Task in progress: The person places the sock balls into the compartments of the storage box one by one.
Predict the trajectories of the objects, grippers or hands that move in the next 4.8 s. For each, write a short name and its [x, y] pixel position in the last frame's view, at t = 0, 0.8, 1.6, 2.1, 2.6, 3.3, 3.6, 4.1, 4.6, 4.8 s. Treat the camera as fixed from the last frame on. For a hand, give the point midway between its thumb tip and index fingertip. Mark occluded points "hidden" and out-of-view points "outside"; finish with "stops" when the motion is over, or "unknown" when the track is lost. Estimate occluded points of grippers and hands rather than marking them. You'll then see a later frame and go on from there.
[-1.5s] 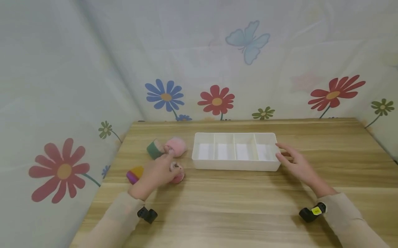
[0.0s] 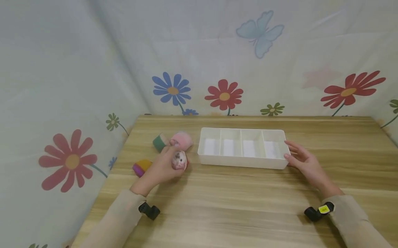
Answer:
pink and white cartoon-face sock ball: [178, 161] [183, 152] [191, 143] [200, 139] [207, 138] [211, 140] [211, 141] stops
left hand: [180, 159] [185, 151] [191, 143] [200, 138] [206, 138] [210, 139] [210, 139] [208, 138] [200, 137] [195, 138]

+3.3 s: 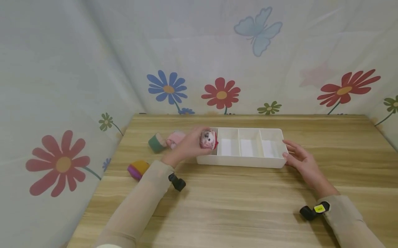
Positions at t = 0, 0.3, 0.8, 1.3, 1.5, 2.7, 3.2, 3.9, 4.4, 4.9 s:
left hand: [208, 139] [207, 139] [205, 138] [197, 137] [193, 138] [167, 145] [157, 147] [139, 162] [139, 168] [140, 167]

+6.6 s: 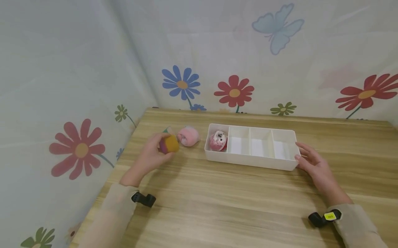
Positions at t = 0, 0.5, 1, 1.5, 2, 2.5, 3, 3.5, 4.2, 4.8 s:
yellow and purple sock ball: [169, 144] [181, 140] [193, 139] [206, 138] [217, 138] [226, 139] [235, 139] [238, 140] [238, 143] [239, 144]
left hand: [169, 144] [181, 140] [193, 139] [206, 137] [217, 138] [226, 139] [234, 139] [237, 140] [234, 139] [224, 135]

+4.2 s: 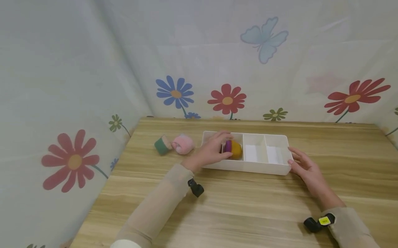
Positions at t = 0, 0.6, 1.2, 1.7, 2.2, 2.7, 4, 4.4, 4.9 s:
left hand: [228, 145] [218, 141] [203, 140] [189, 139] [175, 141] [165, 141] [162, 142] [163, 142] [169, 141]

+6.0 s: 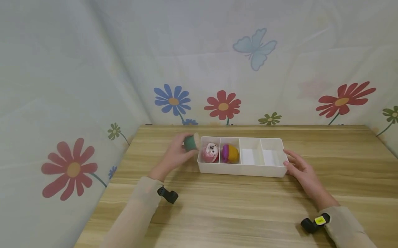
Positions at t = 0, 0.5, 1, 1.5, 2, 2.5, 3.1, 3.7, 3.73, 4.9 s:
green and beige sock ball: [192, 143] [204, 142] [215, 143] [225, 143] [239, 145] [248, 148] [254, 150] [252, 154] [252, 154] [250, 156]
left hand: [191, 142] [203, 142] [213, 142] [223, 142] [237, 144] [246, 147] [252, 149] [250, 150] [250, 151] [243, 159]

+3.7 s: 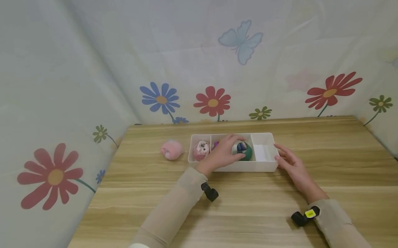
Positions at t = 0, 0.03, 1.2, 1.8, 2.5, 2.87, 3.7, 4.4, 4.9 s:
left hand: [240, 147] [241, 147] [234, 156] [233, 149] [241, 147] [243, 152] [243, 151] [240, 156] [238, 154]

